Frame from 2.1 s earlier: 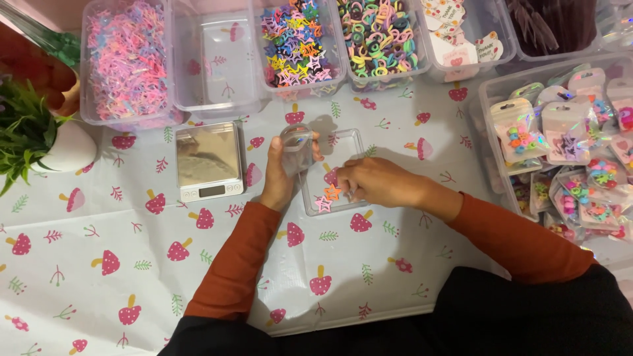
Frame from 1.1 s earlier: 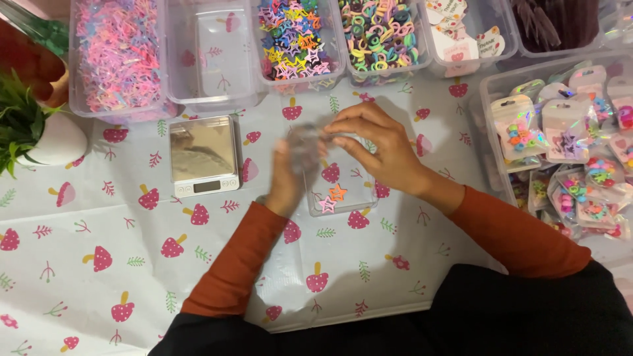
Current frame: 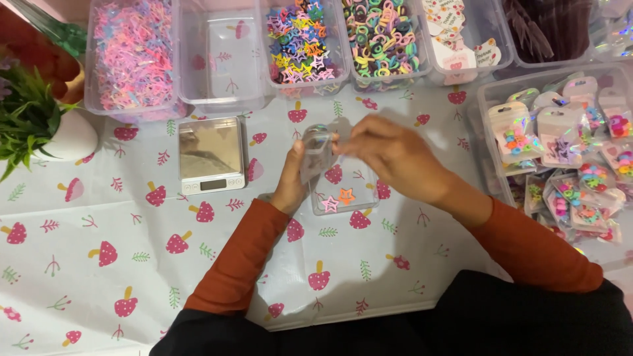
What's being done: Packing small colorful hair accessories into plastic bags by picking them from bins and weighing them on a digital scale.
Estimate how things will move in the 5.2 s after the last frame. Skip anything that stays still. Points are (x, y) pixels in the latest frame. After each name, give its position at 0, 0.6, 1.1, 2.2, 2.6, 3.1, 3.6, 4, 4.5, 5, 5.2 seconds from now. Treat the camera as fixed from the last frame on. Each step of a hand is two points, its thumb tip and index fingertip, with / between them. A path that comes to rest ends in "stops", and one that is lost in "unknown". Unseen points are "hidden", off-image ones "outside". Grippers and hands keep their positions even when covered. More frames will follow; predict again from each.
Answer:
clear holographic zip pouch: (316, 153) (307, 150) (310, 152) (301, 146) (307, 148) (305, 149) (310, 149) (334, 166) stops
orange star hair clip: (346, 196) (346, 196) hidden (298, 146) (304, 150) (302, 153) (305, 153) hidden hidden hidden hidden
pink star hair clip: (330, 204) (330, 204) (330, 204) (330, 204) (340, 190) (349, 177) (344, 167) (338, 152) (333, 153) (333, 164) (333, 163)
left hand: (295, 140)/(335, 135) (277, 135)/(327, 126) (285, 140)/(329, 129) (268, 131)/(318, 121) (277, 138)/(325, 125) (275, 135)/(325, 130) (285, 135)/(330, 132) (325, 153)/(354, 147) (309, 147)/(343, 140) (317, 149)/(344, 144) (318, 149)/(347, 147)
right hand: (350, 151)/(344, 156) (345, 175)/(342, 172) (352, 188)/(356, 187) (334, 187)/(331, 180) (341, 184)/(339, 181) (357, 177)/(350, 173) (352, 163)/(347, 161) (342, 151)/(336, 147) (353, 141)/(335, 144) (346, 157)/(332, 158) (343, 161)/(334, 160)

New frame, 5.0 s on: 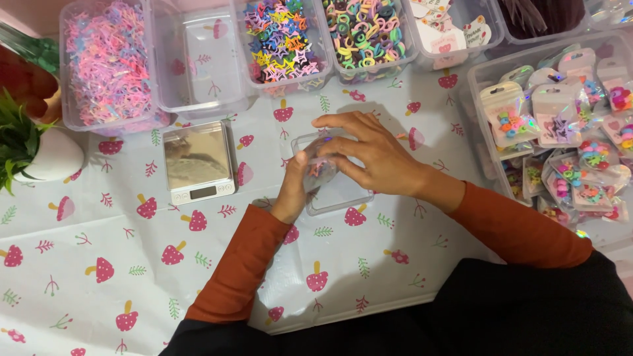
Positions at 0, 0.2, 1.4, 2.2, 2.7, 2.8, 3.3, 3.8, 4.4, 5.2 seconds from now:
clear holographic zip pouch: (320, 164) (321, 163) (324, 170) (317, 164) (357, 132) (361, 129) (367, 130) (367, 131) (349, 138) (319, 155)
pink star hair clip: (318, 166) (319, 165) hidden (321, 168) (360, 135) (364, 132) (369, 132) (369, 134) (352, 141) (323, 157)
left hand: (305, 150)/(333, 141) (305, 149)/(336, 143) (313, 144)/(333, 147) (290, 155)/(330, 152) (337, 113)/(374, 123) (342, 108)/(377, 122) (346, 109)/(382, 123) (349, 112)/(383, 125) (327, 119)/(369, 124) (298, 142)/(334, 141)
right hand: (334, 155)/(319, 158) (331, 160)/(322, 159) (332, 168)/(331, 165) outside (420, 15)/outside (420, 14)/outside (421, 2)/outside outside outside (424, 57)/(427, 13)

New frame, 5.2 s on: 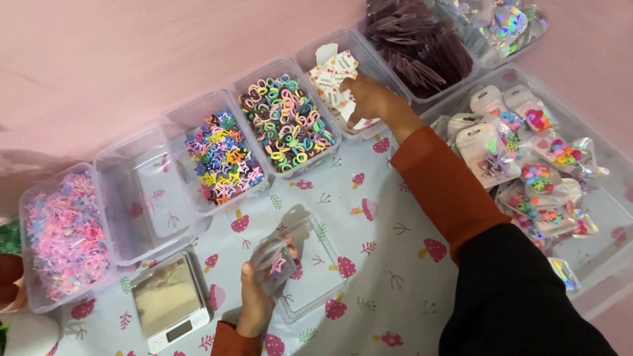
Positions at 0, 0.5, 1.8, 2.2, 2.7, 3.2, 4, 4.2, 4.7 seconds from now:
clear holographic zip pouch: (273, 264) (274, 264) (277, 259) (289, 252) (289, 252) (286, 260) (291, 254) stops
pink star hair clip: (277, 265) (277, 265) (280, 258) (289, 252) (290, 253) (291, 256) (291, 253) (294, 249) (296, 252)
small pale pink thank-you card: hidden (353, 64) hidden (266, 234) (274, 248) (278, 258) hidden hidden hidden
left hand: (245, 265)/(288, 241) (246, 265)/(288, 242) (247, 254)/(280, 235) (254, 238)/(300, 228) (267, 237)/(300, 224) (270, 238)/(299, 228) (271, 248)/(278, 220) (288, 243)/(282, 230) (284, 241)/(279, 238)
right hand: (352, 129)/(342, 92) (349, 64)/(349, 58) (348, 74)/(344, 73) (280, 231)/(274, 232) (280, 231)/(266, 235) (278, 242)/(268, 242) (288, 242)/(271, 242) (291, 239)/(278, 242) (293, 242)/(266, 212)

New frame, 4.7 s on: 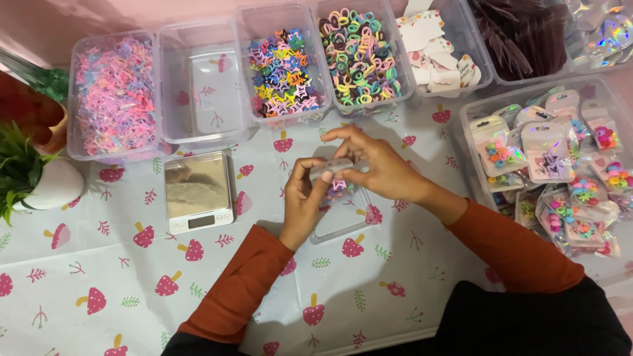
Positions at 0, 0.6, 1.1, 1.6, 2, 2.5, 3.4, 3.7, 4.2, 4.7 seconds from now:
clear holographic zip pouch: (335, 181) (338, 183) (338, 185) (337, 187) (337, 171) (375, 127) hidden hidden hidden hidden
clear holographic zip pouch: hidden hidden hidden hidden hidden hidden hidden hidden (588, 22) (450, 14)
left hand: (329, 171)/(324, 167) (335, 171)/(334, 171) (334, 175)/(329, 172) (334, 178)/(331, 174) (326, 165)/(324, 151) (318, 168)/(318, 148) (301, 163)/(305, 154) (297, 164)/(300, 159) (278, 174)/(278, 170) (297, 160)/(301, 157)
right hand: (338, 175)/(325, 135) (342, 177)/(330, 151) (340, 179)/(328, 153) (342, 180)/(325, 158) (343, 165)/(333, 142) (393, 105)/(392, 85) (618, 65)/(609, 58) (592, 58)/(583, 49) (596, 41)/(587, 39) (464, 33)/(483, 17)

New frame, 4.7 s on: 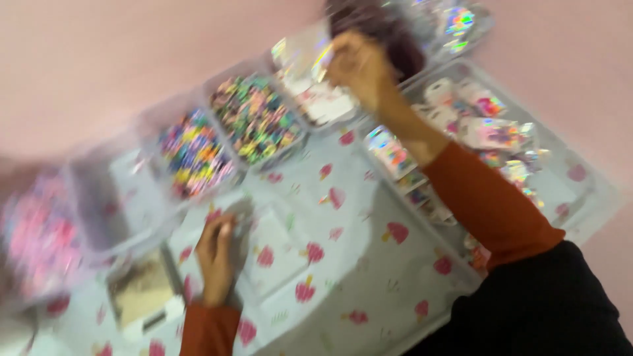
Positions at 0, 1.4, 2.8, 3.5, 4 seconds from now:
clear holographic zip pouch: (305, 57) (251, 240) (245, 236) (233, 234) (229, 239)
left hand: (225, 226)/(231, 220) (242, 232)/(224, 211) (234, 237)/(234, 222) (224, 235)/(228, 236) (211, 251)/(252, 226)
right hand: (324, 67)/(332, 50) (242, 217)/(234, 219) (241, 214)/(245, 220) (237, 236)/(230, 233) (234, 240)/(231, 247)

